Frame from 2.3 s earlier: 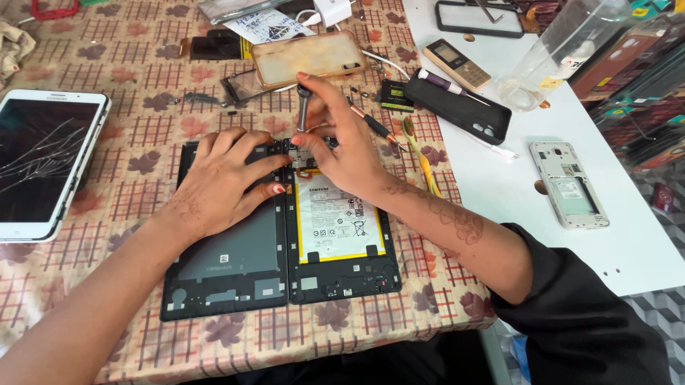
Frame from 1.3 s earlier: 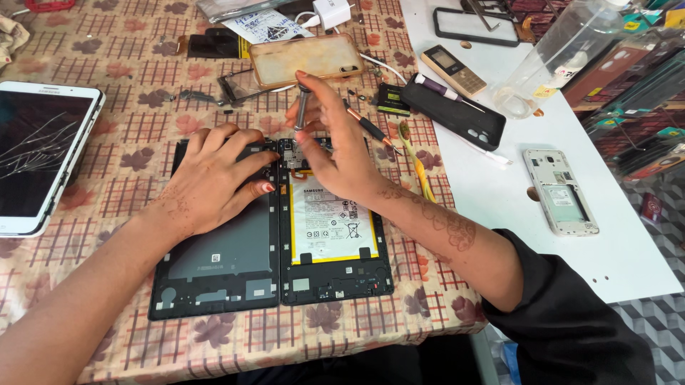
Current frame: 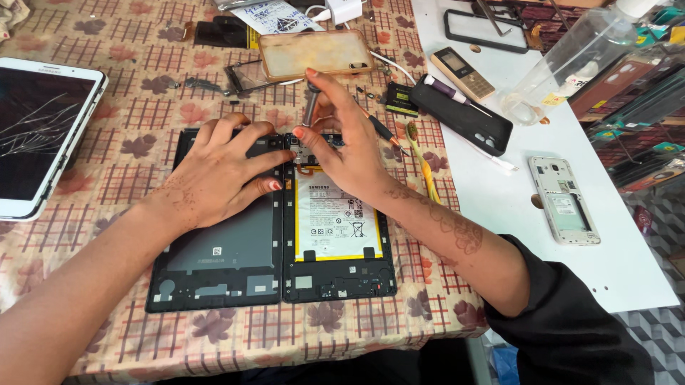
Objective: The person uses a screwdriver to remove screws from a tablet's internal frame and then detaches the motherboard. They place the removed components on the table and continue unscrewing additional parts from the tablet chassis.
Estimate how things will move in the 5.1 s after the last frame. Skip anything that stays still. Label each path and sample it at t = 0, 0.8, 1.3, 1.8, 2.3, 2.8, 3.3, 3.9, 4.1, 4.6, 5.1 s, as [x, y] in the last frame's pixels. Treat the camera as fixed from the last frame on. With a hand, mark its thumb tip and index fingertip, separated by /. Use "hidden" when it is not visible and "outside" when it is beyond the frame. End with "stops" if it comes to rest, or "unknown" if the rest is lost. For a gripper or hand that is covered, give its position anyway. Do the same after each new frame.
silver precision screwdriver: [309, 109] [310, 108] [316, 112] [315, 113] [308, 116] [304, 121] stops
left hand: [276, 188]/[289, 156] [276, 187]/[288, 155] [277, 179]/[279, 151] [263, 168]/[267, 158] [260, 173]/[269, 161] [259, 167]/[265, 154] [260, 173]/[260, 162] [261, 173]/[264, 160] [262, 174]/[265, 161] [266, 179]/[280, 164] [264, 181]/[281, 166]
right hand: [302, 135]/[314, 75] [303, 126]/[314, 69] [309, 130]/[339, 75] [311, 129]/[330, 71] [303, 133]/[319, 83] [306, 133]/[305, 85] [296, 137]/[301, 82] [293, 142]/[300, 89] [294, 145]/[308, 84] [293, 145]/[303, 92] [292, 136]/[299, 79]

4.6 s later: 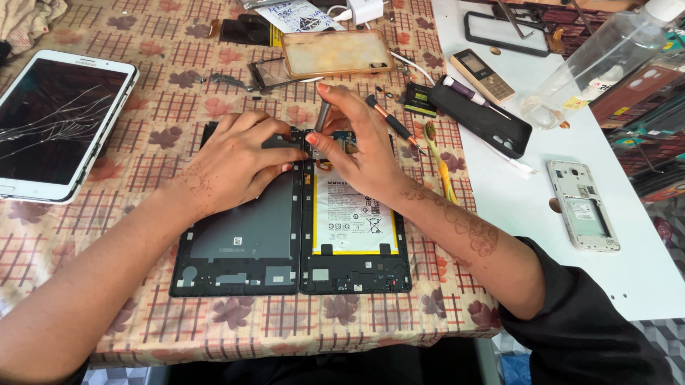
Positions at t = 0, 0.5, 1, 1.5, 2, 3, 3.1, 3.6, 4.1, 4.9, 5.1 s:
left hand: [286, 172]/[299, 159] [284, 175]/[300, 161] [281, 173]/[301, 160] [262, 171]/[301, 158] [285, 167]/[300, 152] [286, 172]/[302, 159] stops
right hand: [314, 140]/[327, 88] [314, 131]/[324, 74] [320, 129]/[336, 75] [318, 136]/[330, 83] [327, 133]/[333, 79] [316, 144]/[320, 94] [316, 134]/[322, 82] [321, 140]/[330, 84] [315, 143]/[327, 91] [312, 140]/[331, 80] [318, 135]/[342, 75]

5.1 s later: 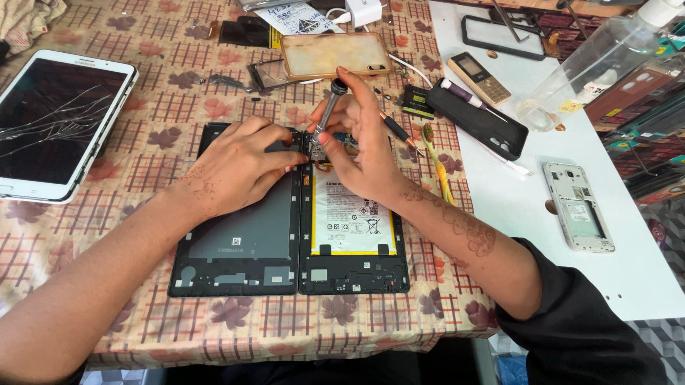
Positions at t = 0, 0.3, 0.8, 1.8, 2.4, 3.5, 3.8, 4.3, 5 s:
right hand: [317, 135]/[342, 75] [319, 130]/[342, 68] [323, 129]/[359, 75] [324, 127]/[348, 73] [317, 131]/[336, 74] [321, 130]/[335, 67] [321, 128]/[337, 67] [317, 137]/[341, 75] [321, 131]/[346, 67]

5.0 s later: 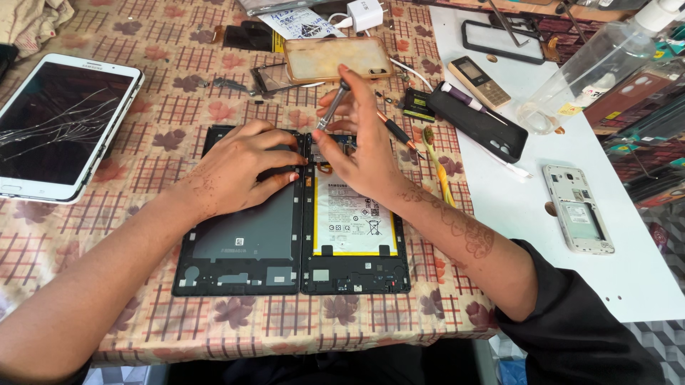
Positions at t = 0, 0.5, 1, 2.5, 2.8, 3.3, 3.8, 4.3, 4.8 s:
right hand: [322, 134]/[347, 71] [321, 128]/[338, 71] [325, 130]/[343, 68] [325, 132]/[338, 75] [316, 134]/[337, 75] [320, 129]/[340, 67] [320, 133]/[333, 77] [315, 134]/[331, 79] [322, 133]/[340, 71]

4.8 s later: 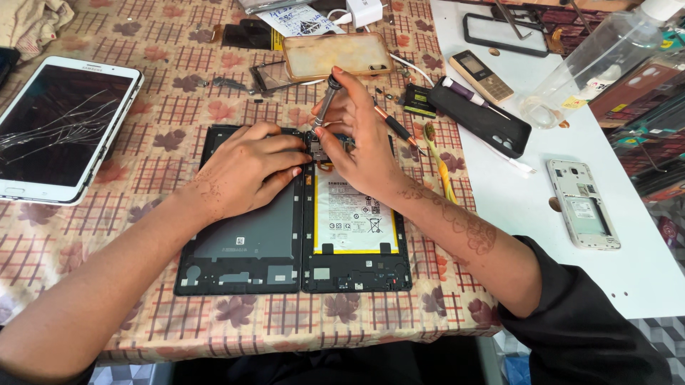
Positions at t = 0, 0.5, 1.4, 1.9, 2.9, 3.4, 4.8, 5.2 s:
silver precision screwdriver: [325, 105] [325, 107] [342, 96] [341, 94] [336, 102] [336, 106] [348, 103] [350, 108]
small metal shield plate: [319, 150] [319, 150] [319, 150] [319, 150] [319, 150] [320, 148] [291, 129] [291, 130]
left hand: [293, 176]/[304, 161] [295, 174]/[302, 160] [291, 169]/[295, 155] [285, 171]/[285, 160] [294, 183]/[295, 162] [297, 190]/[301, 161] [269, 147]/[278, 133] [269, 148]/[280, 132]
right hand: [321, 131]/[338, 69] [323, 131]/[338, 72] [337, 123]/[365, 62] [337, 124]/[360, 61] [327, 126]/[353, 61] [332, 120]/[353, 67] [346, 121]/[364, 61] [350, 116]/[364, 74]

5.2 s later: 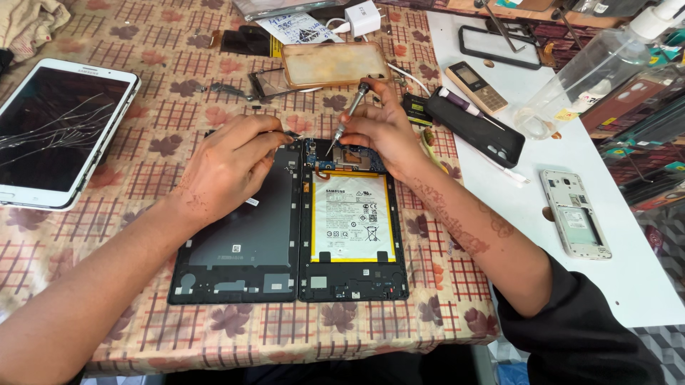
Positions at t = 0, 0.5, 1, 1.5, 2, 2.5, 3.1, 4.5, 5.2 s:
silver precision screwdriver: [349, 114] [352, 108] [353, 110] [358, 110] [354, 111] [352, 114] [357, 138] [350, 132] [346, 144]
left hand: [269, 153]/[280, 138] [269, 154]/[280, 139] [268, 155]/[278, 137] [268, 156]/[280, 138] [287, 187]/[319, 174] [287, 187]/[315, 172] [285, 186]/[316, 172] [288, 187]/[330, 171] [286, 189]/[311, 166]
right hand: [349, 123]/[363, 80] [347, 121]/[374, 71] [351, 111]/[377, 84] [355, 123]/[367, 70] [348, 120]/[360, 69] [347, 123]/[346, 71] [352, 147]/[345, 117] [349, 141]/[336, 122] [345, 152]/[327, 128]

